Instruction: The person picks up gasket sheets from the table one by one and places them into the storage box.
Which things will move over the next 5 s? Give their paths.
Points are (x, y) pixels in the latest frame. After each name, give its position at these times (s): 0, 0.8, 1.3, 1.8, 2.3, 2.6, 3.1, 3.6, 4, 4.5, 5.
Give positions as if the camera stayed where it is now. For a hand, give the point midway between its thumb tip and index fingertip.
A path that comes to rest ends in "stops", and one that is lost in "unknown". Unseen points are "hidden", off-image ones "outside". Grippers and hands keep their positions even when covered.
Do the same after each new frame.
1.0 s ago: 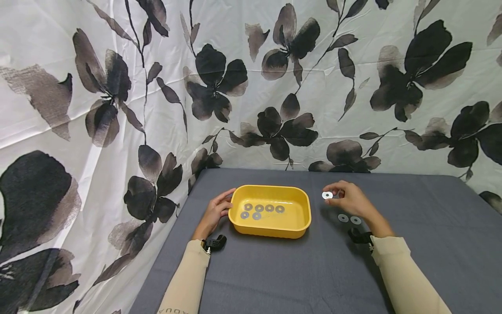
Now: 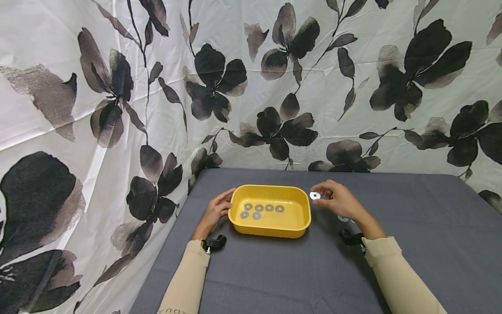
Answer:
round silver gasket washer: (315, 195) (301, 200) (295, 199) (283, 200) (273, 203) (270, 205) (268, 208) (267, 211) (268, 213) stops
right hand: (319, 198) (305, 201) (298, 202) (286, 203) (277, 206) (273, 208) (272, 210) (271, 213) (272, 214) (272, 215) (283, 202)

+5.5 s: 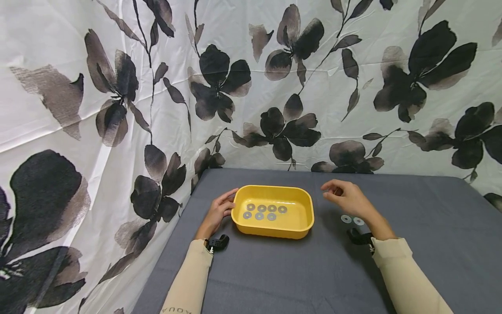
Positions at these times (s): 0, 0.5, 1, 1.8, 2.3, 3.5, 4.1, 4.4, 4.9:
round silver gasket washer: (346, 219) (346, 219) (345, 218) (343, 216) (341, 212) (331, 200) (329, 198) (327, 198) (325, 198)
right hand: (328, 193) (347, 207) (352, 219) (349, 217) (344, 212) (336, 202) (333, 200) stops

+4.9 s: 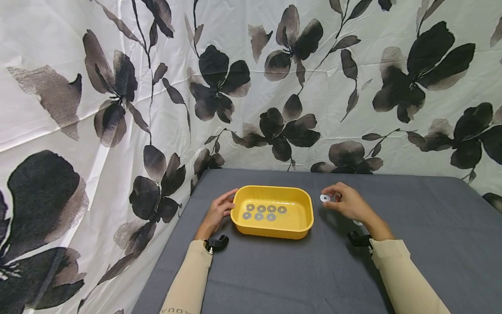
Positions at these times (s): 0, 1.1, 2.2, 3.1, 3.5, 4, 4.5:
round silver gasket washer: (325, 198) (306, 202) (277, 204) (260, 208) (254, 210) (249, 214) (249, 218)
right hand: (330, 200) (310, 205) (281, 207) (264, 211) (257, 213) (252, 216) (253, 220)

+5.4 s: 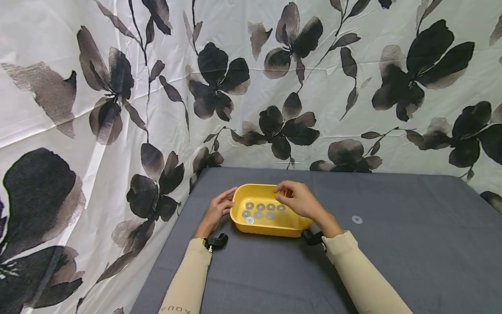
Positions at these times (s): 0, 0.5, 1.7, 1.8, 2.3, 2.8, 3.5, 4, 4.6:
round silver gasket washer: (357, 220) (357, 220) (358, 218) (357, 218) (354, 215) (337, 210) (332, 207) (329, 204) (323, 202)
right hand: (281, 196) (338, 192) (364, 221) (364, 221) (356, 217) (342, 212) (337, 210) (334, 207) (327, 205)

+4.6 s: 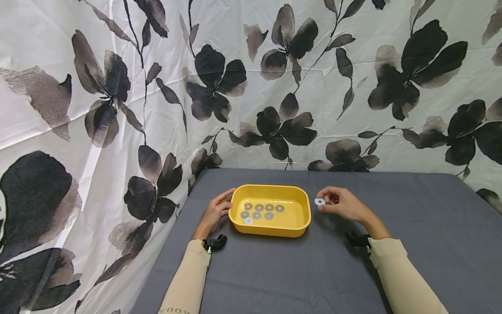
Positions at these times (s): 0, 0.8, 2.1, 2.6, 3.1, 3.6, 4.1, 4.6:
round silver gasket washer: (320, 201) (313, 199) (286, 208) (271, 210) (263, 211) (261, 214) (261, 217) (261, 220)
right hand: (325, 205) (317, 202) (291, 211) (275, 213) (269, 214) (265, 217) (265, 219) (268, 211)

